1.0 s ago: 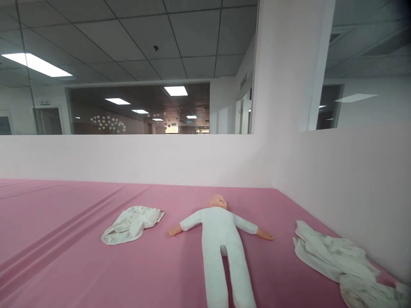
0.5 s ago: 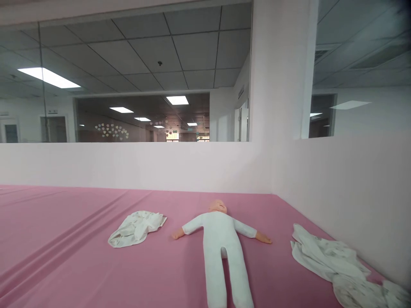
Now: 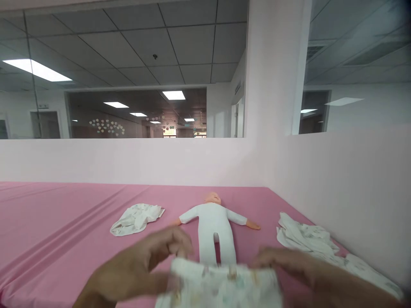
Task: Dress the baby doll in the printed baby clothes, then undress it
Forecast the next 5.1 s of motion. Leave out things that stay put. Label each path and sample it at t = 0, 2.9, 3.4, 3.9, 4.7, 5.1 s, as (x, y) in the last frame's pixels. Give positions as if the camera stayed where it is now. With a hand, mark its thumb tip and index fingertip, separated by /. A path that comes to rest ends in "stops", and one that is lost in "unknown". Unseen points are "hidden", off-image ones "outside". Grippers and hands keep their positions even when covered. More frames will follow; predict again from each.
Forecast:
printed long-sleeved baby shirt: (304, 237) (304, 237) (303, 234) (266, 187) (220, 205) (223, 248)
folded printed baby clothes: (220, 287) hidden hidden (135, 242) stops

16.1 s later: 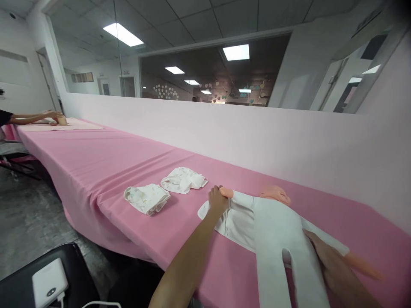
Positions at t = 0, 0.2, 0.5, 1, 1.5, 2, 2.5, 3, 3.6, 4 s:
baby doll with white cloth body: (281, 235) (277, 236) (278, 237) (277, 237) (276, 238) (280, 235) (284, 233) (289, 227) (284, 238) (280, 236)
printed long-sleeved baby shirt: (238, 222) (239, 224) (237, 224) (235, 217) (240, 215) (242, 211) (244, 209) (250, 211) (249, 208) (308, 249)
left hand: (227, 197)/(227, 192) (225, 199)/(224, 192) (222, 197)/(223, 197) (218, 180)/(219, 185) (252, 189)/(251, 191) (244, 204)/(236, 210) (219, 199)/(217, 198) (276, 191)/(272, 197) (322, 238)/(326, 227) (326, 228)/(321, 216)

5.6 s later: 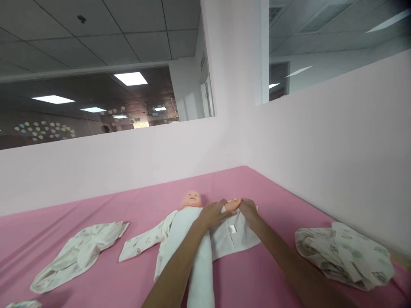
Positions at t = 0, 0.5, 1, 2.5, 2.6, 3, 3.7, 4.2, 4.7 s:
baby doll with white cloth body: (198, 244) (190, 239) (191, 248) (193, 253) stops
printed long-sleeved baby shirt: hidden (225, 233) (221, 234) (206, 232) (203, 231) (174, 243) (183, 227) (188, 229) (186, 244)
left hand: (234, 212)/(229, 207) (228, 216)/(224, 214) (216, 224)/(214, 221) unknown

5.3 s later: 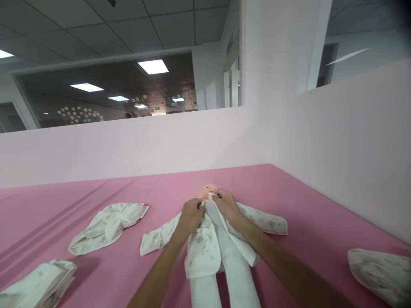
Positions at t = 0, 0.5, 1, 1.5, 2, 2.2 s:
left hand: (200, 208)/(201, 213) (201, 201)/(204, 207) (203, 202)/(207, 203) (202, 205)/(206, 206) stops
right hand: (213, 196)/(212, 200) (208, 198)/(207, 199) (209, 198)/(207, 198) (207, 204)/(203, 206) (209, 205)/(202, 207) (212, 204)/(204, 202)

